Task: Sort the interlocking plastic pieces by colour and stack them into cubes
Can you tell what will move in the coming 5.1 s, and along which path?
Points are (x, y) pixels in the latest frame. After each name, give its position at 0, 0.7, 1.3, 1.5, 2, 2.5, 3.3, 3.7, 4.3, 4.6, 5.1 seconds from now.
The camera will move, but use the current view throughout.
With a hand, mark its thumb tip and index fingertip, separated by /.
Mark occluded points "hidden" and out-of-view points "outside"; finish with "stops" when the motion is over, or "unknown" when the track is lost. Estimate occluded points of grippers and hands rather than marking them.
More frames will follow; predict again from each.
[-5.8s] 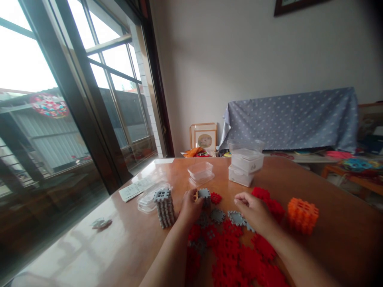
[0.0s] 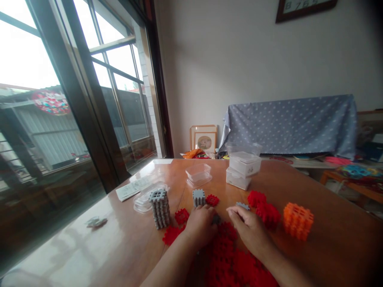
solid grey toothed tile: (216, 219) (224, 210) (223, 204) (206, 191) (198, 192) stops
solid grey toothed tile: (248, 229) (248, 229) (248, 229) (248, 229) (248, 229) (248, 229) (237, 224) (237, 226) (234, 218) (228, 213) (226, 209)
left hand: (214, 226)/(217, 219) (216, 203)/(217, 205) (218, 215)/(218, 201) (204, 200)/(202, 190) (194, 197)/(192, 189) (191, 195)/(189, 185) (205, 203)/(209, 197) (224, 228)/(226, 224) (228, 225)/(227, 213) (226, 218)/(219, 208) (225, 218)/(222, 204)
right hand: (229, 211)/(227, 218) (232, 210)/(230, 212) (234, 207)/(232, 207) (234, 207)/(232, 207) (235, 207)/(233, 209) (249, 202)/(245, 200) (240, 226)/(233, 209) (243, 233)/(231, 213) (235, 222)/(230, 203) (230, 220)/(228, 201) (234, 210)/(234, 210)

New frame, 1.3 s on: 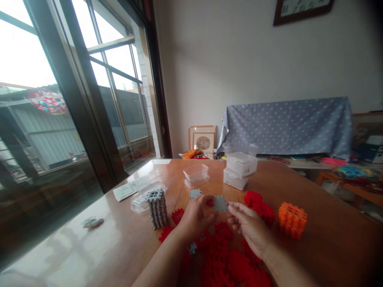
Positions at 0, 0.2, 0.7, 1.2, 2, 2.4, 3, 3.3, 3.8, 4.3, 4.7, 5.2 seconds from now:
solid grey toothed tile: (220, 204) (203, 191) (195, 192) (195, 192) (195, 192) (195, 192) (195, 192) (195, 192) (195, 192) hidden hidden hidden
solid grey toothed tile: (244, 228) (244, 228) (244, 228) (244, 228) (233, 224) (233, 226) (230, 218) (224, 213) (222, 208) (199, 190) (194, 191) (194, 191)
left hand: (214, 214)/(214, 201) (201, 200)/(199, 190) (191, 197)/(190, 189) (188, 195)/(186, 185) (202, 203)/(205, 197) (220, 227)/(222, 224) (224, 224)/(223, 213) (222, 218)/(216, 208) (220, 218)/(218, 204) (198, 199)/(196, 188) (193, 197)/(190, 188) (190, 194)/(189, 185)
right hand: (230, 206)/(228, 207) (230, 206)/(228, 207) (231, 207)/(229, 209) (244, 202)/(241, 200) (236, 225)/(229, 209) (239, 232)/(228, 213) (231, 222)/(227, 203) (226, 219)/(225, 201) (230, 210)/(230, 209) (233, 205)/(231, 207) (233, 206)/(231, 206) (243, 204)/(241, 197)

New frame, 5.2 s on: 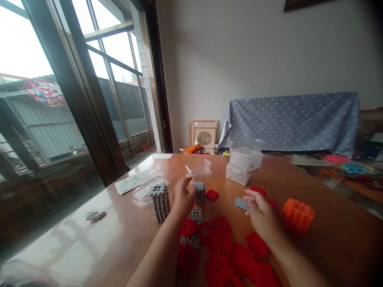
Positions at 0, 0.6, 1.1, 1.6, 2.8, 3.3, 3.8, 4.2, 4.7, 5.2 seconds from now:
solid grey toothed tile: (242, 203) (238, 204) (227, 210) (227, 205) (198, 183) stops
pile of red toothed tiles: (229, 257) (229, 257) (229, 257) (229, 257) hidden hidden (233, 267) (238, 269) (242, 266) (247, 257)
left hand: (194, 188)/(192, 179) (197, 188)/(201, 184) (207, 196)/(212, 193) (217, 208)/(221, 198) (196, 190)/(192, 181) (195, 189)/(192, 180) (193, 177)/(195, 176) (192, 196)/(194, 195) (197, 225)/(195, 217) (214, 235)/(211, 225)
right hand: (249, 200)/(245, 192) (238, 210)/(232, 198) (233, 217)/(226, 198) (233, 213)/(228, 194) (236, 206)/(238, 188) (236, 205)/(236, 191) (215, 263)/(207, 222) outside/(199, 245) (220, 265)/(210, 234) (227, 243)/(221, 224)

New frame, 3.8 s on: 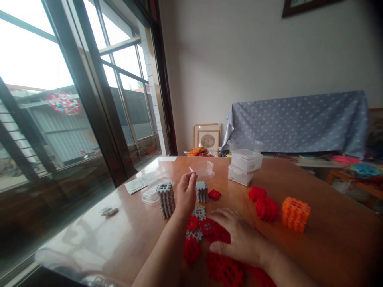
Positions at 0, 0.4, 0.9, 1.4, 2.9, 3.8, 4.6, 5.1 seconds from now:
solid grey toothed tile: hidden hidden (217, 228) (217, 228) (221, 214) (225, 199) (202, 183) (201, 184)
grey four-hole tile: (199, 212) (199, 212) (199, 212) (199, 212) (199, 212) (199, 212) (199, 212) (207, 208)
pile of red toothed tiles: (230, 254) (233, 254) (238, 252) (244, 246) (240, 245) stops
left hand: (195, 176)/(197, 175) (194, 193)/(197, 193) (199, 220)/(198, 213) (215, 229)/(213, 220) (219, 220)/(220, 209) (219, 207)/(219, 195) (199, 189)/(199, 180) (203, 203)/(202, 201)
right hand: (215, 250)/(208, 216) outside/(201, 236) (221, 254)/(212, 228) (228, 237)/(223, 220) (229, 216)/(223, 209) (233, 202)/(230, 196) (236, 200)/(233, 195) (236, 199)/(232, 198)

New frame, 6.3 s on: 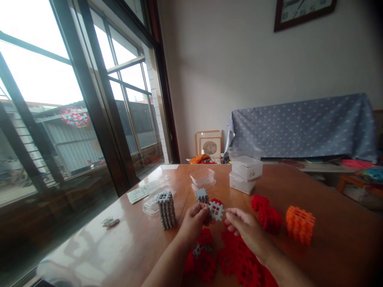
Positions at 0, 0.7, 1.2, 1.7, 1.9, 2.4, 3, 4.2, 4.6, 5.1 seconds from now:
grey four-hole tile: (216, 210) (223, 213) (224, 225) (222, 216) (223, 218) (209, 207) (161, 195) (154, 225) (152, 223) (167, 221)
left hand: (209, 207)/(210, 213) (219, 222)/(217, 211) (220, 222)/(215, 217) (222, 228)/(217, 210) (221, 231)/(220, 210) (206, 220)/(202, 204) (157, 204)/(154, 192) (152, 233)/(154, 221) (150, 227)/(152, 228) (154, 226)/(163, 231)

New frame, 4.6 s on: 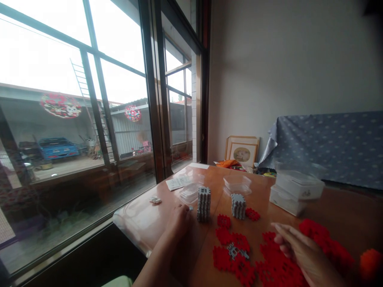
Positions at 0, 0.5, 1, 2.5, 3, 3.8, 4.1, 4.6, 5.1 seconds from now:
grey four-hole tile: (190, 210) (212, 211) (254, 232) (204, 188) stops
grey four-hole tile: (236, 252) (236, 252) (236, 252) (236, 252) (236, 252) hidden hidden (248, 245) (251, 244)
pile of red toothed tiles: (278, 265) (278, 265) (278, 265) (278, 265) (278, 265) (303, 273) (303, 279) (289, 272) (291, 274)
red toothed tile: (241, 242) (241, 242) (241, 242) (241, 242) (241, 242) (241, 242) (242, 233) (245, 228) (245, 228)
red toothed tile: (244, 270) (244, 270) (244, 270) (244, 270) (244, 270) (247, 258) (251, 252) (257, 238) (262, 238)
left hand: (189, 213)/(190, 214) (203, 211)/(208, 218) (245, 229)/(247, 236) (201, 195)/(199, 186) (215, 211)/(216, 208) (238, 258)/(237, 249) (242, 259)/(241, 246) (248, 258)/(243, 245) (256, 259)/(246, 242)
right hand: (279, 228)/(274, 229) (278, 227)/(272, 231) (265, 239)/(261, 249) (265, 238)/(254, 239) (265, 235)/(257, 237) (259, 263)/(256, 258) (263, 250)/(259, 251) (262, 240)/(254, 233) (268, 234)/(261, 227)

